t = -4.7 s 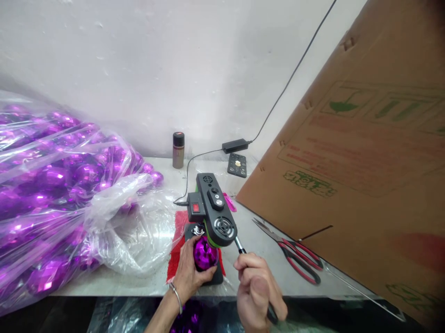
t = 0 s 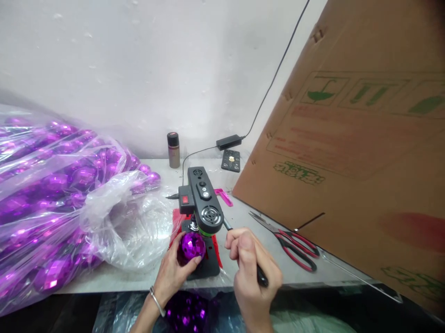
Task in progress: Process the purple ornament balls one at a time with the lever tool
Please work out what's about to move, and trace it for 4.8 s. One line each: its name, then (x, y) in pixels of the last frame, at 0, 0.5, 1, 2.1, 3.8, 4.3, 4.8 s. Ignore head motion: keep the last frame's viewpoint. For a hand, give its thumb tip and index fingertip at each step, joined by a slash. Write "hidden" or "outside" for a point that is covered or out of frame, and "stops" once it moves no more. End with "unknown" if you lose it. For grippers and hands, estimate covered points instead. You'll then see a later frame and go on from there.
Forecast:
purple ornament ball: (193, 247) (200, 244) (201, 248) (203, 247) hidden hidden hidden
clear plastic bag of purple balls: (70, 202) (70, 202) (70, 202) (70, 202) (70, 202) (39, 210) (8, 218)
left hand: (198, 255)/(187, 232) (208, 255)/(200, 235) (210, 258)/(198, 233) (211, 256)/(199, 231) (157, 220)/(156, 215) unknown
right hand: (241, 236)/(233, 265) (240, 238)/(230, 266) (241, 251)/(230, 273) (244, 255)/(229, 277) unknown

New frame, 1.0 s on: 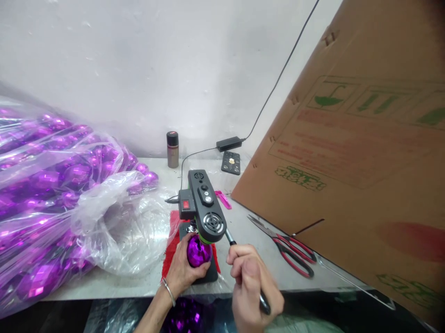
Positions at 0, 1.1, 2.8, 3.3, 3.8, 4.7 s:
clear plastic bag of purple balls: (68, 202) (68, 202) (68, 202) (28, 211) outside (57, 199)
left hand: (208, 262)/(196, 236) (208, 261)/(197, 234) (154, 222)/(153, 216) unknown

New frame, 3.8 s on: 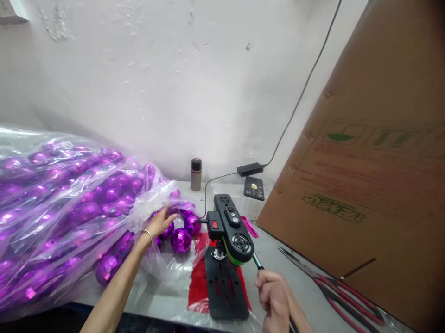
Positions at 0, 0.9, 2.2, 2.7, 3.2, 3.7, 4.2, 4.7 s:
purple ornament ball: (181, 240) (184, 247) (223, 281) (224, 283) (226, 284) (225, 283) (223, 281) hidden
clear plastic bag of purple balls: (80, 222) (125, 210) stops
left hand: (177, 213)/(174, 209) (188, 246)/(182, 236) (232, 297)/(217, 261) (232, 300)/(218, 263) (232, 301)/(218, 263) (233, 299)/(219, 264) (232, 294)/(217, 260) (196, 314)/(200, 294)
right hand: (271, 281)/(260, 310) (276, 271)/(265, 304) (275, 276)/(267, 305) (275, 287)/(262, 311) (278, 293)/(262, 316) (277, 292)/(261, 314) (279, 296)/(259, 317) (276, 284)/(263, 312)

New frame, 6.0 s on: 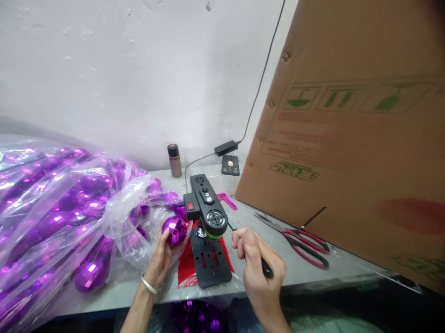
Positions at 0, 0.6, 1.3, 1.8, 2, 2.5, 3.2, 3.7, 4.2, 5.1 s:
purple ornament ball: (175, 231) (205, 254) (211, 253) (211, 254) (211, 254) (211, 253) (210, 254) hidden hidden hidden
purple ornament ball: (180, 211) (180, 211) (180, 211) (180, 211) (180, 211) (180, 211) (180, 211) (180, 211) (188, 224) (206, 252)
left hand: (170, 225)/(174, 222) (210, 266)/(198, 241) (220, 266)/(206, 241) (219, 267)/(207, 241) (219, 267)/(207, 240) (219, 266)/(206, 239) (220, 264)/(207, 236) (198, 272)/(192, 253) unknown
right hand: (247, 231)/(244, 265) (245, 237)/(241, 266) (247, 249)/(238, 273) (248, 252)/(238, 277) (249, 253)/(239, 277) (247, 255)/(238, 278) (250, 254)/(237, 276) (246, 249)/(239, 276) (247, 250)/(239, 277) (246, 239)/(240, 269)

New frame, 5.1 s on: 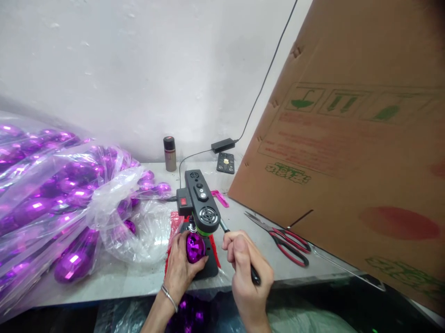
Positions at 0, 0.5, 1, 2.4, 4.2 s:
left hand: (200, 255)/(190, 232) (209, 257)/(193, 235) (208, 260)/(193, 237) (209, 257)/(194, 235) (156, 215)/(163, 217)
right hand: (237, 237)/(229, 266) (236, 241)/(224, 264) (239, 251)/(227, 273) (235, 258)/(222, 277) unknown

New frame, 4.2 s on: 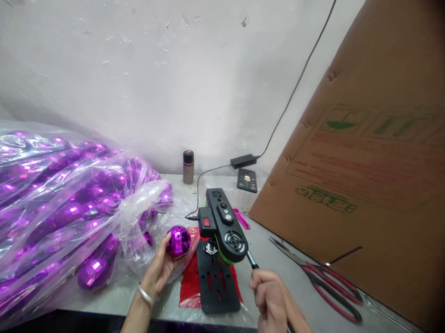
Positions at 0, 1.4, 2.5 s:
purple ornament ball: (178, 241) (215, 277) (219, 278)
left hand: (174, 229)/(179, 232) (219, 288)/(207, 259) (225, 287)/(211, 257)

